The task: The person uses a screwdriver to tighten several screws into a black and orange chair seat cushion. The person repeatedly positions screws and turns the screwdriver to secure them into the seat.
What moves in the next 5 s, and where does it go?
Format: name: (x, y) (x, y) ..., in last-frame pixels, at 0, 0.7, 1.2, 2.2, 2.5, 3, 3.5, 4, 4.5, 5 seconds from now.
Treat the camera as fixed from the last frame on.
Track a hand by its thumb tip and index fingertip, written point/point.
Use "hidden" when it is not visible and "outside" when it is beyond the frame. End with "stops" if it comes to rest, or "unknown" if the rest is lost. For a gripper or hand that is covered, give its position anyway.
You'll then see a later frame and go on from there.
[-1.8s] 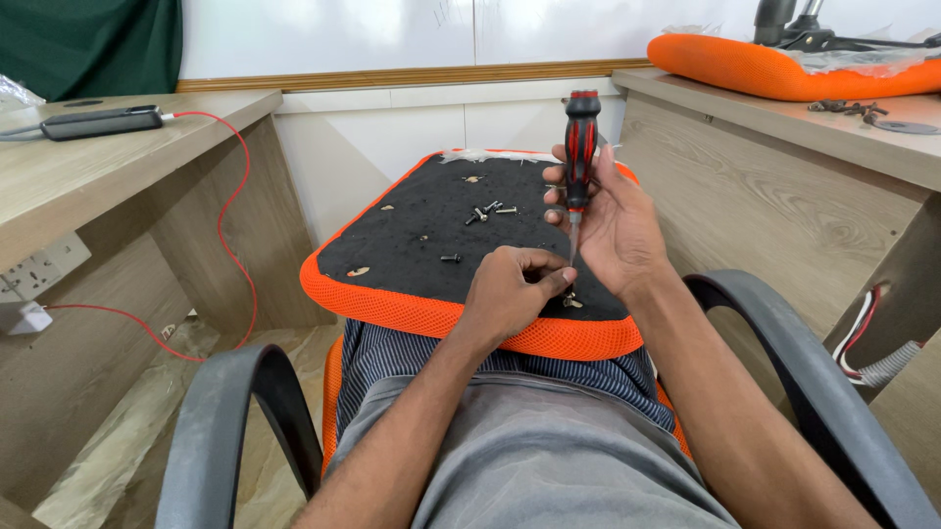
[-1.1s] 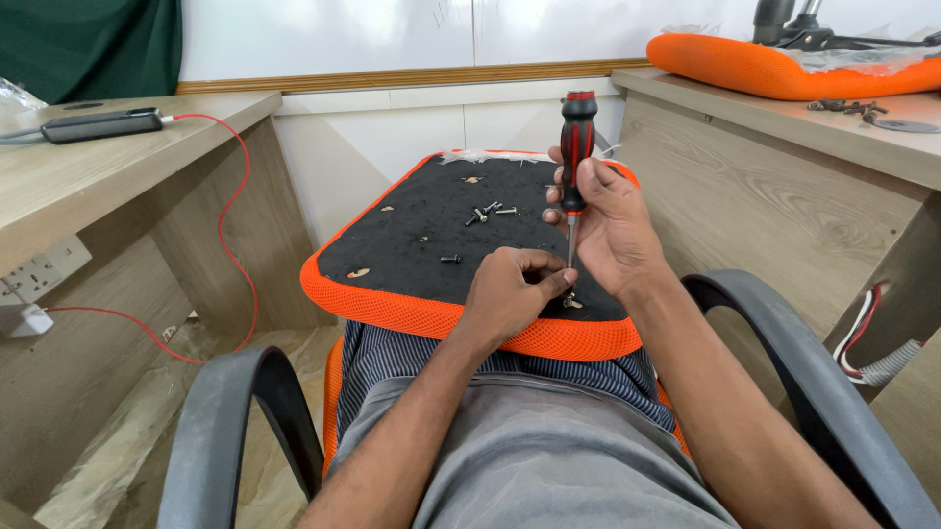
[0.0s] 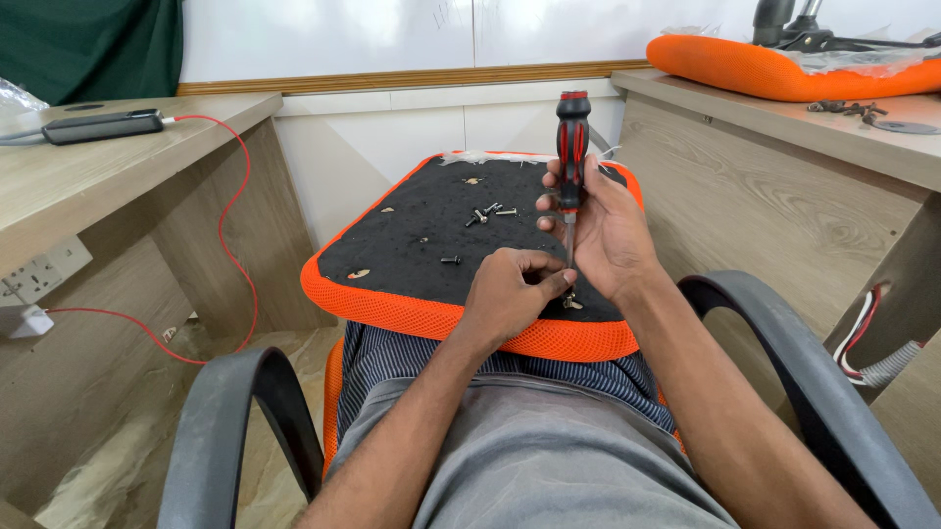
right hand: (596, 156)/(553, 168) (593, 157)/(553, 160) (599, 151)/(552, 164) (600, 153)/(553, 162) (595, 158)/(559, 170) (604, 158)/(562, 162) (572, 176)/(562, 171) (582, 162)/(555, 158) (578, 164)/(556, 156) (584, 157)/(549, 150)

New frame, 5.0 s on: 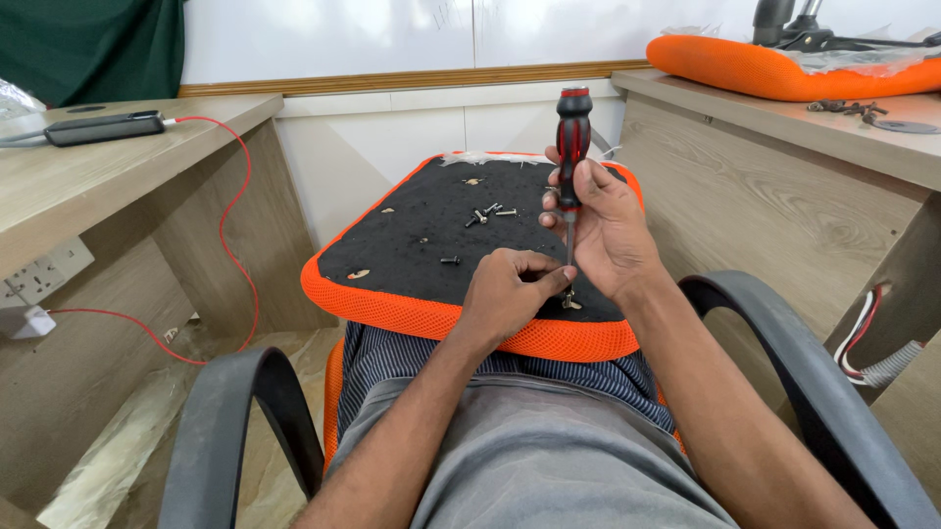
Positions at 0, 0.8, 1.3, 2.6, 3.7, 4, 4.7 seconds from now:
red and black screwdriver: (570, 168) (575, 169) (570, 169) (576, 168) (584, 169) (593, 170) (601, 167)
left hand: (569, 273)/(565, 274) (568, 275)/(567, 275) (569, 275)/(567, 273) (569, 274)/(565, 280) (569, 303)/(569, 279) (568, 303)/(570, 279) (503, 272)/(502, 248)
right hand: (584, 158)/(549, 151) (604, 152)/(561, 158) (601, 153)/(554, 159) (597, 162)/(557, 165) (611, 152)/(566, 155) (616, 153)/(570, 152) (581, 186)/(594, 155)

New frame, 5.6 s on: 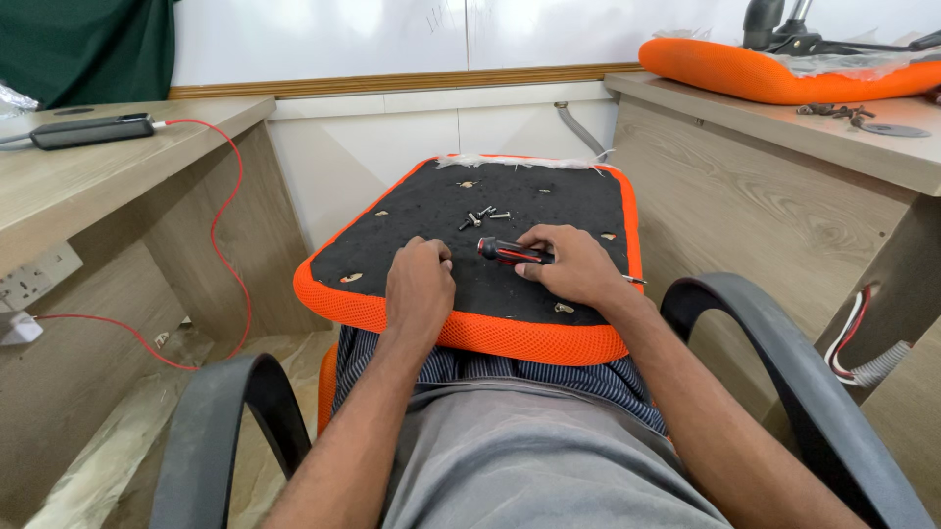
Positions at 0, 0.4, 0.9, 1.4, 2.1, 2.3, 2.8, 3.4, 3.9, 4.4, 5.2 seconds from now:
red and black screwdriver: (535, 257) (566, 227) (613, 193) (609, 219) (618, 202) (635, 203) (636, 206) (634, 198) (647, 192) (648, 210) (652, 225)
black and orange seat cushion: (478, 250) (478, 250) (476, 245) (471, 248) (458, 248) (460, 248) (449, 250) (449, 251) (445, 249) (442, 260) (452, 276)
left hand: (447, 262)/(446, 257) (482, 279)/(433, 236) (443, 325)/(397, 237) (417, 314)/(362, 257) (367, 272)/(328, 280) (377, 274)/(338, 292) (343, 272)/(329, 280) (337, 270)/(308, 274) (297, 261)/(292, 266) (295, 246)/(263, 269) (288, 266)/(257, 266)
right hand: (521, 272)/(522, 247) (544, 239)/(577, 233) (601, 219)/(629, 226) (596, 237)/(634, 238) (598, 218)/(612, 228) (611, 207)/(623, 215) (612, 208)/(615, 211) (626, 206)/(632, 198) (633, 210)/(633, 215) (625, 218)/(622, 220) (632, 232)/(628, 236)

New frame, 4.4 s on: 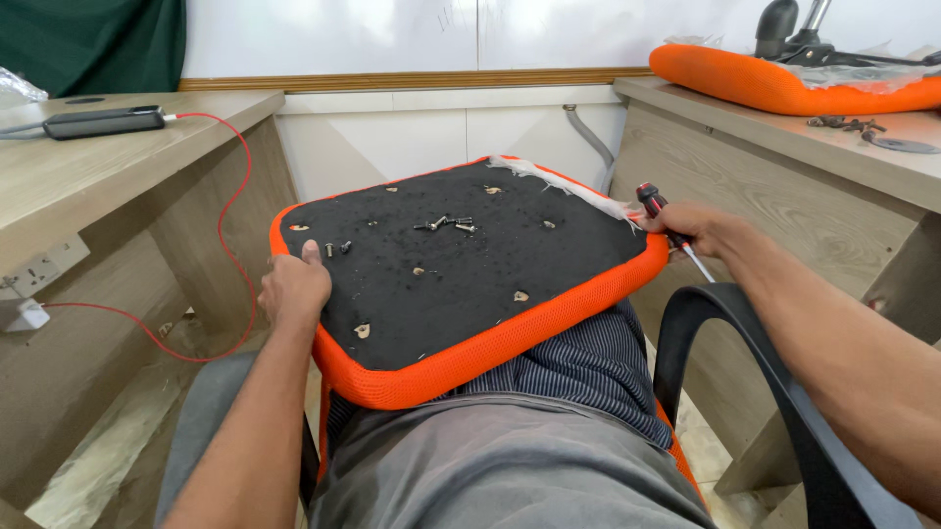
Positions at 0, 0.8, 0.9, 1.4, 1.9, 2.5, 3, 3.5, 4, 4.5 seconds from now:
red and black screwdriver: (665, 220) (669, 236) (674, 233) (706, 224) (783, 232) (736, 87) (695, 136) (667, 135) (638, 147) (650, 152)
black and orange seat cushion: (457, 263) (466, 279) (469, 275) (481, 275) (509, 289) (503, 301) stops
left hand: (311, 243)/(278, 264) (303, 262)/(272, 262) (298, 264)/(279, 259) (294, 267)/(279, 262) (312, 250)/(285, 249) (430, 211)/(417, 211) (608, 242)/(608, 233) (607, 258)/(616, 246) (626, 249)/(621, 243) (623, 246)/(629, 245)
right hand: (640, 227)/(638, 229) (648, 243)/(644, 246) (648, 239)/(642, 244) (680, 231)/(679, 241) (752, 249)/(760, 247) (689, 93)/(706, 117) (655, 112)/(676, 143) (618, 129)/(646, 154) (594, 156)/(637, 170) (613, 115)/(638, 144)

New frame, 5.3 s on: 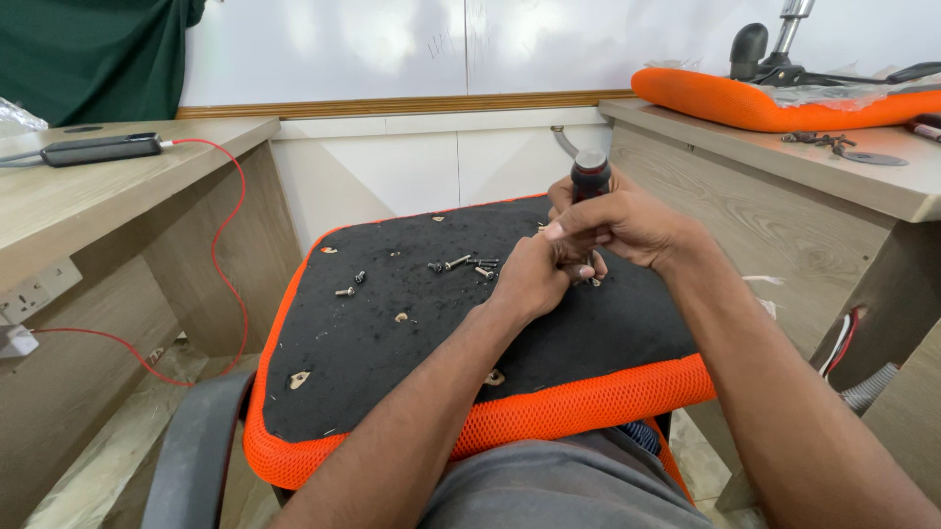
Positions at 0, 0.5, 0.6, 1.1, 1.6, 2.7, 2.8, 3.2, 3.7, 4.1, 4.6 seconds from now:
red and black screwdriver: (590, 191) (616, 171) (617, 164) (628, 171) (615, 171) (622, 169) (622, 169) (632, 184) (627, 186) (632, 171) (621, 170)
left hand: (589, 270)/(594, 270) (594, 263)/(600, 260) (596, 264)/(600, 259) (594, 266)/(600, 257) (591, 264)/(596, 256) (598, 259)/(596, 247) stops
right hand: (556, 232)/(599, 220) (573, 171)/(620, 186) (573, 151)/(611, 173) (595, 160)/(615, 165) (612, 167)/(611, 164) (610, 172)/(619, 174) (607, 173)/(619, 173) (623, 101)/(626, 144) (632, 101)/(637, 156) (636, 97)/(636, 155) (603, 156)/(615, 147)

